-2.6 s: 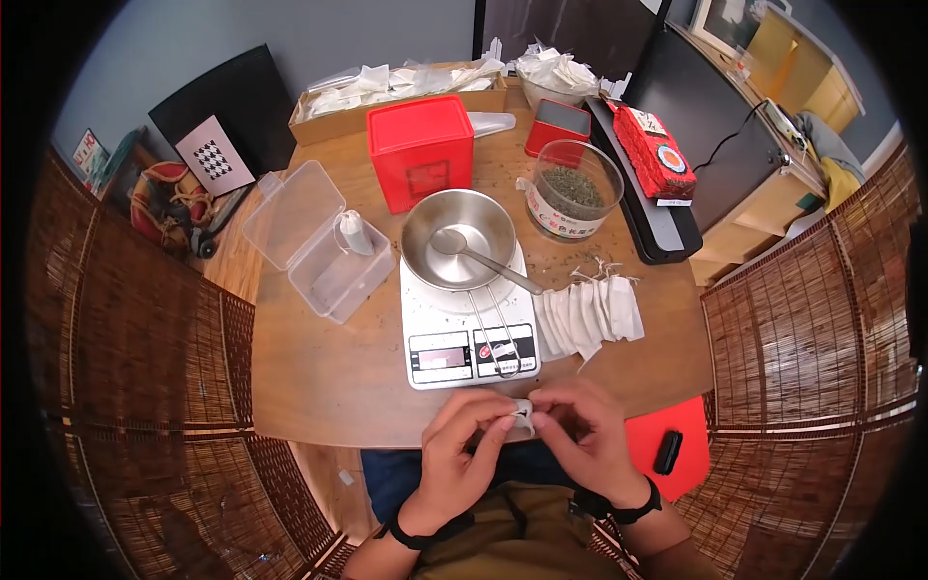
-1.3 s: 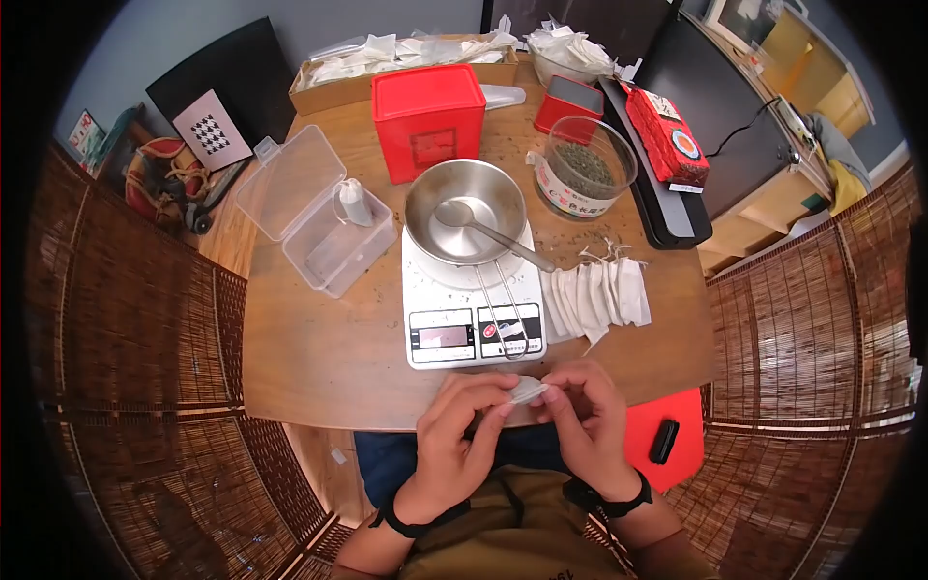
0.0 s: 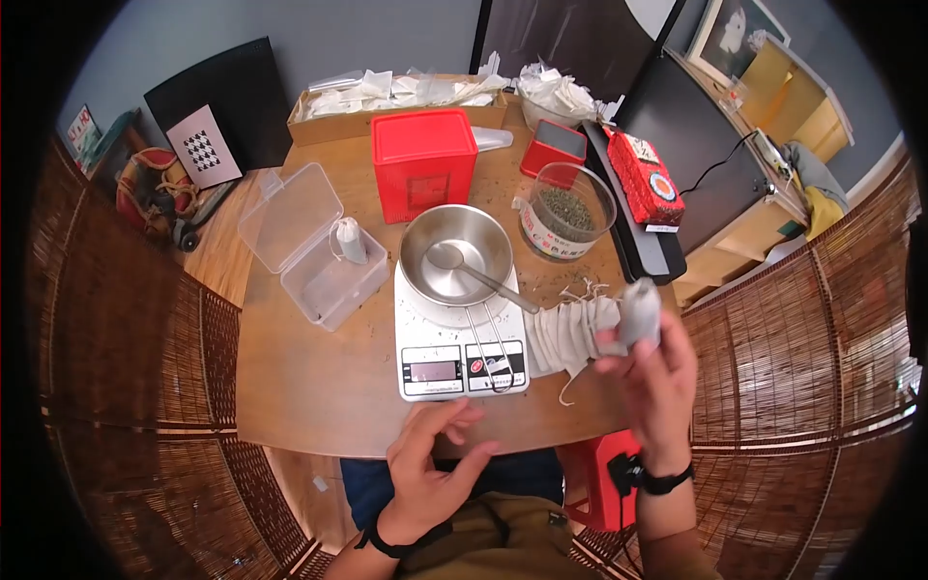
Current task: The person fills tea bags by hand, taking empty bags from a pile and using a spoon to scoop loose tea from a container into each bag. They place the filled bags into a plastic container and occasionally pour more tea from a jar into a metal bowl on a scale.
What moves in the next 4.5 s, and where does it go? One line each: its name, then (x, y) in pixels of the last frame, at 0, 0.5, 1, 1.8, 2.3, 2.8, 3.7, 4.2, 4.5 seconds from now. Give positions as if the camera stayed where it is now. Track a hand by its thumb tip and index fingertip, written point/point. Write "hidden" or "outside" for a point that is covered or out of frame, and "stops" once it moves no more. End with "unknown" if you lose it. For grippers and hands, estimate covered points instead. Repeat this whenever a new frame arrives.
white drawstring tea bag: (639, 316) (601, 181) (598, 169) (583, 191) (596, 180) (599, 176) (637, 291) (604, 328) hidden
left hand: (488, 441)/(465, 398) (442, 409)/(427, 384) (446, 413)/(431, 389) (451, 417)/(434, 394) stops
right hand: (641, 338)/(632, 302) (617, 187)/(625, 173) (617, 168)/(622, 156) (600, 191)/(604, 179) (625, 171)/(623, 171) (621, 175)/(622, 170) (661, 317)/(659, 309) (629, 334)/(627, 327) (473, 281)/(460, 268)

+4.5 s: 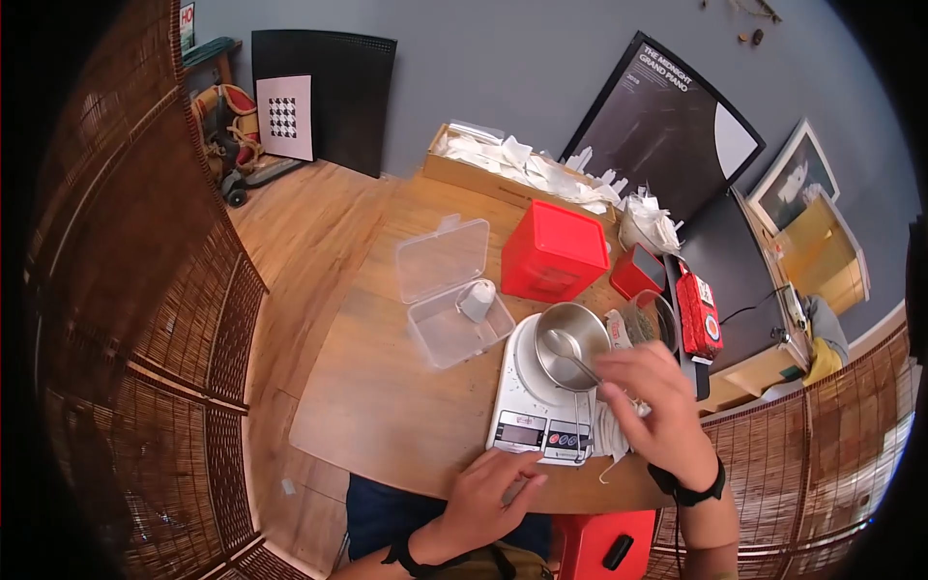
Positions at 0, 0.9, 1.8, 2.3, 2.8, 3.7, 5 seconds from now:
white drawstring tea bag: (477, 300) (599, 407) (553, 489) stops
left hand: (539, 477)/(539, 454) (538, 473)/(537, 457) (556, 491)/(563, 480) (552, 491)/(555, 482) (556, 496)/(559, 487) (549, 489)/(556, 481) (550, 497)/(553, 485)
right hand: (617, 380)/(613, 369) (630, 422)/(625, 403) (568, 499)/(580, 482) (569, 494)/(585, 484) (573, 492)/(579, 480) (558, 502)/(566, 495) (564, 493)/(569, 487)

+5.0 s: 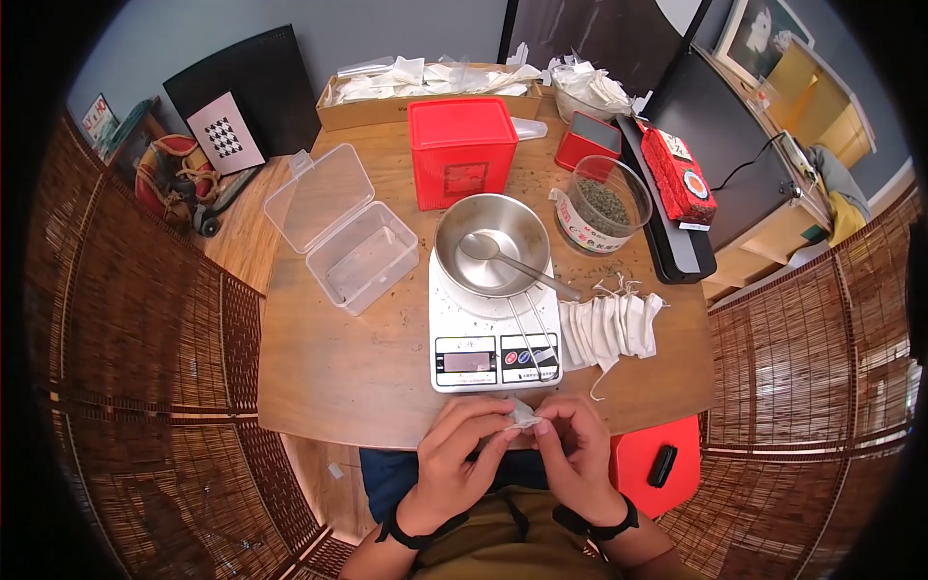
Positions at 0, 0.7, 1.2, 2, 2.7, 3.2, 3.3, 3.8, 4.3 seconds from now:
white drawstring tea bag: (523, 416) (517, 435) (680, 233) (633, 169) (627, 185) (634, 175) (623, 183) stops
left hand: (513, 433)/(508, 418) (523, 457)/(497, 401) (508, 441)/(474, 392) (478, 409)/(462, 383) (479, 414)/(468, 391) (481, 414)/(472, 391) (483, 416)/(474, 393) stops
right hand: (536, 424)/(538, 416) (538, 433)/(520, 408) (707, 241)/(710, 227) (648, 169)/(660, 156) (643, 182)/(650, 169) (652, 172)/(656, 167) stops

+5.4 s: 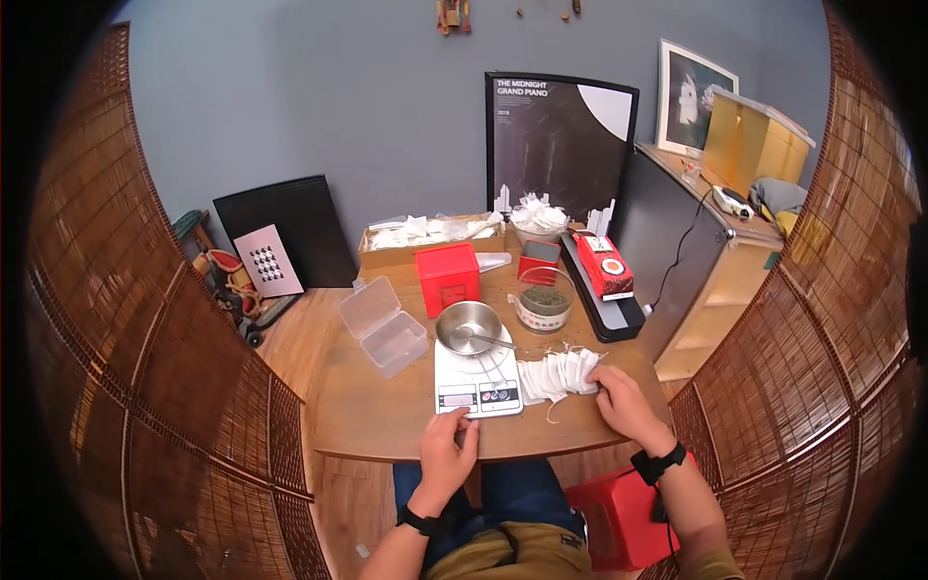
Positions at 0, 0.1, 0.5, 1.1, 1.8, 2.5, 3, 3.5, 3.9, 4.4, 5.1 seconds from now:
clear plastic tea jar: (544, 302) (544, 302) (544, 302) (555, 302) (548, 311) (551, 302) (518, 294) (502, 287) (497, 282) (494, 279) (490, 275)
left hand: (474, 425)/(468, 412) (474, 425)/(467, 413) (471, 425)/(464, 412) (418, 386)/(405, 369) (430, 380)/(411, 353) (434, 377)/(414, 353) (438, 376)/(420, 352) (441, 387)/(433, 392) stops
right hand: (603, 391)/(594, 380) (606, 385)/(597, 374) (560, 320)/(571, 301) (556, 310)/(588, 303) (545, 337)/(572, 315) (549, 328)/(575, 306) (527, 318)/(533, 292) (513, 317)/(509, 295) (509, 320)/(501, 299) (500, 306)/(503, 297) (497, 300)/(502, 299)

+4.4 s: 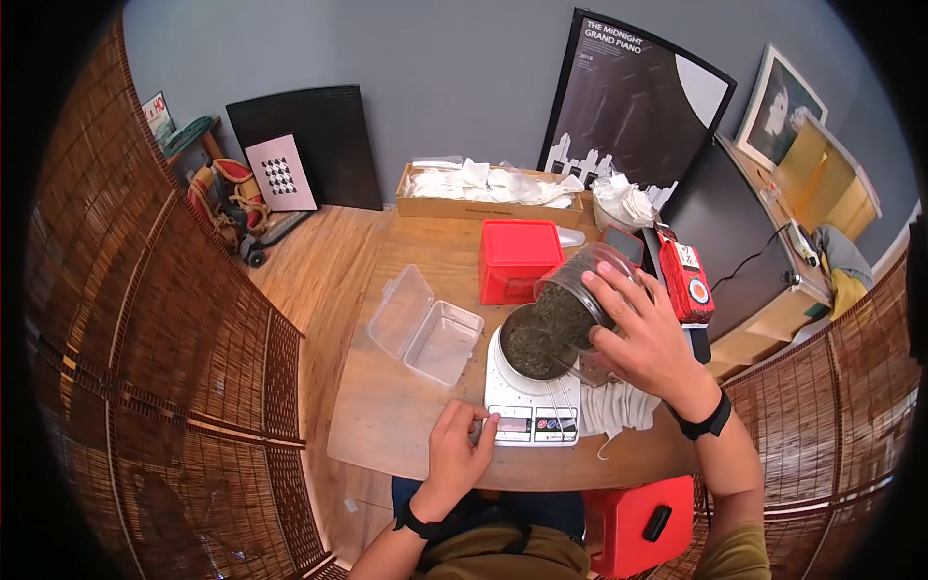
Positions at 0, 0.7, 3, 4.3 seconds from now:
clear plastic tea jar: (587, 290) (583, 285) (584, 280) (619, 308)
right hand: (600, 344)/(610, 338) (600, 337)/(609, 339) (597, 335)/(610, 342) (615, 331)/(647, 322)

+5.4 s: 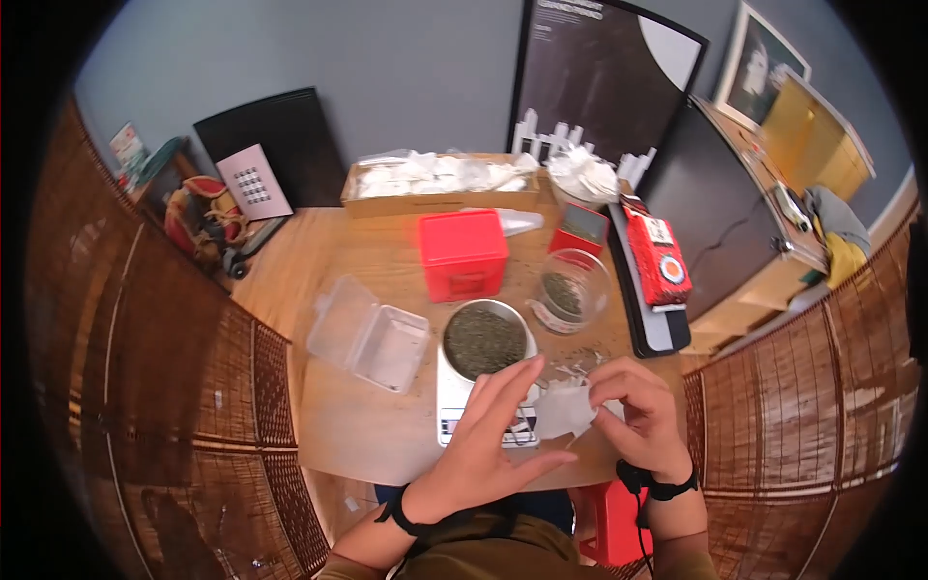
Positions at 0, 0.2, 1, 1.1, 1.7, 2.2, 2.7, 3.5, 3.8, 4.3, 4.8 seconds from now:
white drawstring tea bag: (566, 410) (506, 393) (488, 381) (493, 382) (466, 354) (448, 342) (440, 344) (433, 343) (452, 346) (463, 347) (466, 348)
metal spoon: (527, 375) (527, 375) (527, 375) (527, 375) (527, 375) (527, 364) (518, 335) (515, 347) (539, 333) (536, 340) (544, 338)
left hand: (558, 426)/(548, 375) (511, 418)/(505, 369) (487, 383)/(484, 339) (486, 378)/(489, 340) (451, 358)/(456, 352) (422, 347)/(428, 338) (414, 350)/(420, 342) (408, 351)/(413, 343) (426, 349)/(432, 342) (445, 346)/(450, 344) (449, 347)/(455, 344)
right hand: (592, 408)/(593, 400) (545, 382)/(537, 377) (520, 375)/(508, 372) (519, 374)/(508, 373) (543, 359)/(543, 343) (527, 376)/(530, 360) (536, 343)/(528, 317) (548, 367)/(536, 353) (573, 354)/(571, 341) (577, 338)/(563, 331) (596, 333)/(580, 330)

